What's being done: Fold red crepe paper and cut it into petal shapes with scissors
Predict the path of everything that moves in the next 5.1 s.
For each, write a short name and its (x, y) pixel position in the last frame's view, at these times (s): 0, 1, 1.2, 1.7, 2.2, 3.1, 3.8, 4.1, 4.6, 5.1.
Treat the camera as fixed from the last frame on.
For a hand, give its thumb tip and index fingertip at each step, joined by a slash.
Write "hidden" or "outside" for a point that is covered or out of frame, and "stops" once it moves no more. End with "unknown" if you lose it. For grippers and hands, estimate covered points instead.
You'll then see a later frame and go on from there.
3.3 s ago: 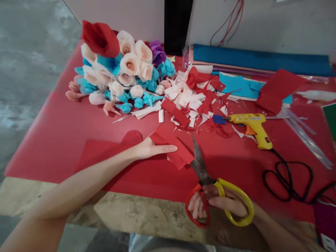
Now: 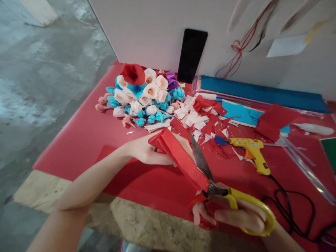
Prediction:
scissors with red and yellow handles: (214, 190) (211, 183) (213, 180) (214, 183) (213, 181) (215, 186) (212, 187) (212, 186) (213, 184) hidden
folded red crepe paper piece: (180, 157) (177, 146) (181, 142) (183, 147) (184, 146) (184, 147) (184, 151) (186, 156) (189, 156) (187, 159)
left hand: (179, 165)/(191, 171) (187, 152)/(189, 154) (187, 149)/(186, 145) (188, 157)/(186, 149) (190, 153)/(183, 151) (188, 156)/(184, 150) (185, 162)/(185, 156) (186, 166)/(187, 163) (188, 164)/(190, 161) (189, 164)/(192, 160)
right hand: (215, 215)/(201, 227) (209, 204)/(198, 206) (210, 202)/(199, 204) (212, 203)/(200, 208) (210, 207)/(192, 202) (208, 203)/(219, 223) (213, 220)/(198, 220) (211, 217)/(199, 224) (203, 200)/(201, 212) unknown

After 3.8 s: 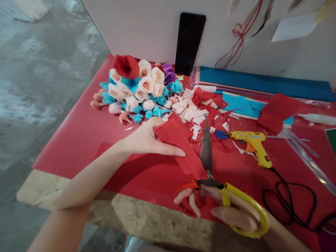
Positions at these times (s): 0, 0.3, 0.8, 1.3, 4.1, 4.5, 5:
scissors with red and yellow handles: (211, 183) (211, 182) (212, 179) hidden (219, 185) stops
folded red crepe paper piece: (182, 146) (184, 151) (186, 151) (185, 154) (194, 160) (200, 170) (203, 159)
left hand: (183, 157)/(182, 151) (184, 161)/(185, 159) (186, 160)/(188, 156) (187, 160)/(190, 155) (196, 153)/(182, 168) (202, 164)/(188, 176) (197, 153)/(199, 163)
right hand: (212, 215)/(197, 215) (210, 213)/(198, 219) (202, 196)/(200, 207) unknown

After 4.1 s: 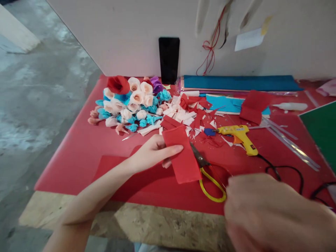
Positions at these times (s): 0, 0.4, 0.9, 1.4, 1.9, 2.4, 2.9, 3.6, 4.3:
folded red crepe paper piece: (182, 154) (188, 162) (190, 152) (189, 161) (191, 163) (192, 162) (190, 150) (187, 157) (184, 165)
left hand: (182, 148)/(173, 162) (189, 156)/(180, 169) (184, 148)/(188, 157) (175, 147)/(187, 157) (174, 151)/(185, 165) (185, 163)/(184, 164) (181, 154)/(182, 154) (190, 156)/(178, 156) (177, 150)/(179, 159)
right hand: (221, 213)/(231, 240) (193, 153)/(199, 159) (194, 147)/(193, 144) (202, 151)/(199, 156) (201, 151)/(200, 159) (204, 153)/(199, 166) (186, 160)/(189, 157) (191, 165)/(188, 167) (190, 172)/(183, 173)

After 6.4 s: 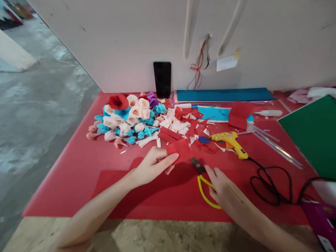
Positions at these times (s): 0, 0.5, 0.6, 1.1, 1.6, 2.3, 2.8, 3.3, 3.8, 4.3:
scissors with red and yellow handles: (202, 172) (216, 154) (215, 150) (202, 164) (201, 163) (202, 163) (200, 164) (198, 164) (197, 162) (197, 162)
folded red crepe paper piece: (178, 151) (168, 133) (162, 121) (177, 131) (180, 135) (180, 134) (178, 134) (177, 134) (177, 135) (180, 139)
left hand: (177, 155)/(168, 175) (165, 137)/(163, 163) (160, 127)/(161, 152) (182, 136)/(179, 157) (185, 139)/(184, 160) (185, 139)/(181, 159) (182, 138)/(180, 157) (182, 139)/(180, 157) (183, 139)/(180, 157) (186, 143)/(178, 159)
right hand: (214, 185)/(202, 167) (213, 166)/(204, 165) (213, 168)/(199, 155) (198, 170)/(190, 162) (193, 164)/(189, 163) (193, 164)/(192, 167) (191, 170)/(187, 166) (190, 166)/(188, 166) (188, 167)/(187, 170) (189, 164)/(187, 166)

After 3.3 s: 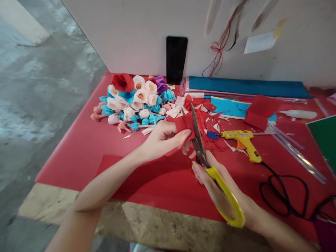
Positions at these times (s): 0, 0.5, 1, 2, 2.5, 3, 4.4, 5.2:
scissors with red and yellow handles: (204, 162) (203, 160) (203, 160) (221, 155) (218, 152) (210, 163) (212, 164) (215, 163)
folded red crepe paper piece: (186, 126) (185, 126) (188, 132) (200, 148) (186, 130) (185, 126) (192, 132) (191, 127)
left hand: (191, 132)/(185, 152) (192, 133)/(185, 152) (195, 137)/(182, 153) (203, 150)/(195, 167) (191, 137)/(186, 153) (191, 132)/(183, 148) (196, 138)/(189, 152) (194, 131)/(180, 147)
right hand: (194, 163)/(193, 162) (192, 164)/(190, 166) (195, 161)/(191, 162) (202, 158)/(204, 165) (208, 154)/(206, 178) (201, 164)/(194, 162) (202, 166)/(197, 167) (205, 164)/(200, 168)

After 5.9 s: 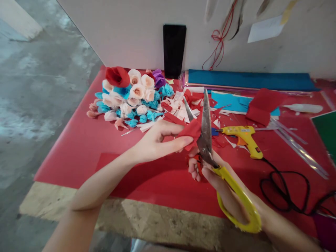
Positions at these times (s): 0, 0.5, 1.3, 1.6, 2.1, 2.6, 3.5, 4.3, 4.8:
scissors with red and yellow handles: (211, 160) (212, 159) (219, 144) (227, 143) (231, 139) (227, 147) (205, 162) (206, 162) (209, 163)
folded red crepe paper piece: (191, 133) (190, 131) (197, 151) (203, 153) (207, 148) (206, 153) (183, 124) (187, 131) (189, 131)
left hand: (193, 142)/(187, 154) (191, 137)/(176, 148) (200, 161)/(177, 160) (202, 139)/(204, 179) (203, 149)/(195, 152) (210, 163)/(198, 168) (188, 132)/(184, 152) (194, 138)/(188, 156) (197, 138)/(190, 159)
right hand: (202, 163)/(194, 166) (201, 160)/(195, 160) (201, 152)/(206, 152) (209, 151)/(210, 148) (216, 146)/(212, 146) (206, 155)/(211, 157) (198, 173)/(189, 164) (196, 162)/(192, 166) (197, 168)/(196, 173)

